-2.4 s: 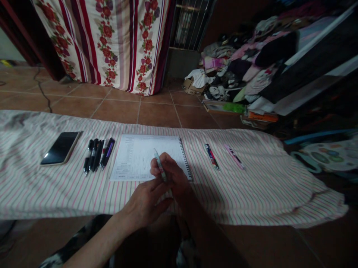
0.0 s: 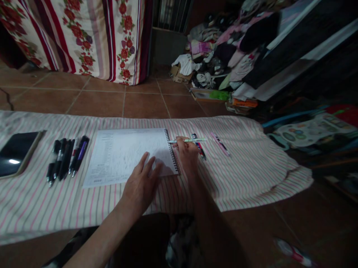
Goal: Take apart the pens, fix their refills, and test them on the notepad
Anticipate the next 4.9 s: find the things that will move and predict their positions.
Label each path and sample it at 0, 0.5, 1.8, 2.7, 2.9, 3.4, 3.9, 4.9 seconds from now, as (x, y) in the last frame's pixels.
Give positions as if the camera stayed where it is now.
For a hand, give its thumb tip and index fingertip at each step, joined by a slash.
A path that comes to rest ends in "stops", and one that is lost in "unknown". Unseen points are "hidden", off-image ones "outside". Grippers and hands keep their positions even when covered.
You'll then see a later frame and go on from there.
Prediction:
pale green pen: (189, 141) (188, 143) (183, 142) (175, 144) (174, 143) (167, 147) (161, 156) (163, 158)
left hand: (155, 178)/(161, 165) (164, 179)/(168, 168) (163, 180)/(168, 167) (158, 173)/(162, 166) (155, 168)/(159, 163) (152, 165)/(156, 165) (160, 168)/(160, 157) (165, 179)/(174, 168)
right hand: (180, 138)/(174, 144) (175, 142)/(172, 142) (175, 138)/(171, 137) (173, 145)/(172, 143) (169, 144)/(168, 142) (155, 144)/(151, 142) (157, 146)/(152, 139) (156, 151)/(151, 142)

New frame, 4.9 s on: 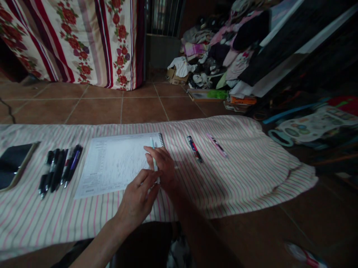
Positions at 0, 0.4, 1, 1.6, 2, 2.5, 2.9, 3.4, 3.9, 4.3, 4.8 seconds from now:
pale green pen: (155, 163) (154, 163) (154, 162) (154, 164) (156, 166) (155, 166) (155, 165) (155, 165) (155, 164) (155, 165) (170, 154)
left hand: (156, 185)/(164, 173) (155, 183)/(162, 172) (156, 183)/(162, 174) (156, 183)/(156, 182) (157, 185)/(157, 185) (156, 184)/(156, 184) (156, 184)/(156, 185) (156, 184)/(155, 184) (156, 183)/(157, 183) (156, 184)/(157, 182) (153, 180)/(155, 176)
right hand: (148, 157)/(143, 148) (147, 156)/(145, 148) (147, 157)/(145, 152) (150, 157)/(144, 153) (151, 158)/(145, 153) (150, 158)/(145, 153) (150, 158)/(145, 153) (150, 157)/(146, 152) (150, 157)/(146, 152) (150, 156)/(147, 152) (163, 147)/(160, 143)

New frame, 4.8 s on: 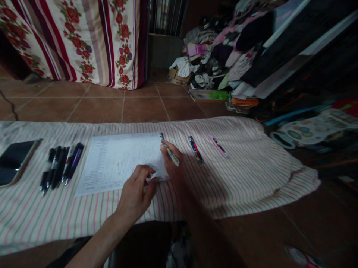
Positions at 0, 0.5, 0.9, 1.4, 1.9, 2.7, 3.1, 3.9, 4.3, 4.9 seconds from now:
pale green pen: (171, 153) (175, 152) (160, 160) (159, 161) (158, 164) (160, 164) (160, 164) (175, 145) stops
left hand: (153, 179)/(156, 175) (153, 179)/(155, 174) (159, 178)/(160, 169) (158, 177)/(157, 177) (160, 180)/(158, 184) (161, 183)/(161, 185) (163, 187)/(164, 185) (155, 184)/(159, 187) (153, 185)/(157, 179) (151, 188)/(156, 179)
right hand: (164, 146)/(161, 142) (166, 143)/(163, 143) (154, 150)/(154, 142) (154, 152)/(152, 144) (154, 154)/(150, 146) (155, 154)/(151, 146) (153, 154)/(149, 147) (176, 137)/(166, 141) unknown

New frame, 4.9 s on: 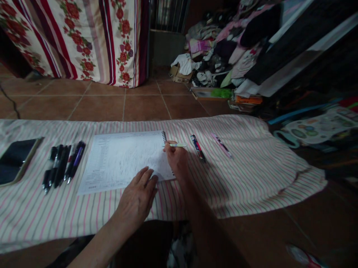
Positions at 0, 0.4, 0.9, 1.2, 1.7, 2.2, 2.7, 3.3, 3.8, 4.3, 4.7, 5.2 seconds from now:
pale green pen: (176, 145) (183, 144) (203, 145) (223, 146) (263, 157) (255, 154) (255, 157) (233, 140) (226, 144) (221, 145) (219, 144) (217, 146)
right hand: (167, 144)/(164, 144) (175, 140)/(172, 137) (194, 140)/(193, 136) (213, 142)/(210, 138) (249, 157)/(249, 150) (241, 158)/(250, 159) (246, 160)/(251, 158) (235, 147)/(233, 141) (229, 150)/(226, 145) (221, 151)/(218, 147) stops

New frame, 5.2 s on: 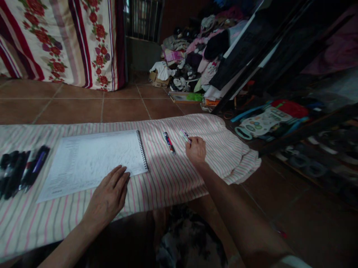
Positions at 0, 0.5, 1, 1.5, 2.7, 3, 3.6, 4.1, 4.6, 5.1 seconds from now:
black capped pen: (34, 167) (34, 167) (34, 167) (30, 162) (34, 152) (67, 151) (98, 139) (70, 160) (72, 160) (75, 162)
left hand: (126, 185)/(131, 174) (122, 187)/(130, 178) (44, 176)/(51, 170) (23, 182)/(26, 177) (27, 173)/(25, 168) (60, 172)/(61, 167) (84, 162)/(86, 160) (77, 160)/(71, 161) (81, 161)/(76, 156) (82, 160)/(80, 157)
right hand: (188, 143)/(189, 139) (150, 148)/(147, 143) (110, 161)/(105, 159) (102, 157)/(96, 155) (96, 157)/(90, 154) (86, 162)/(85, 160) (96, 158)/(92, 155) (91, 158)/(94, 151) (98, 150)/(99, 152) (102, 150)/(103, 149)

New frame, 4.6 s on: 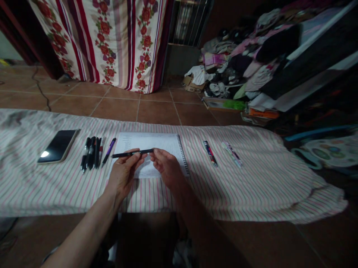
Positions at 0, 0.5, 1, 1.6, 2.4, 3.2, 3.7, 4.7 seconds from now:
black capped pen: (134, 153) (136, 155) (143, 151) (145, 158) (145, 159) stops
left hand: (141, 155)/(138, 150) (143, 155)/(140, 152) (149, 161)/(153, 165) (144, 163)/(144, 155) (143, 162)/(145, 161) (143, 163)/(143, 161) (143, 164)/(143, 162) (146, 164)/(148, 167)
right hand: (154, 149)/(153, 151) (157, 150)/(155, 149) (162, 147)/(159, 148) (152, 150)/(150, 156) (152, 154)/(148, 153) (151, 153)/(150, 153) (152, 154)/(151, 157) (152, 154)/(150, 153)

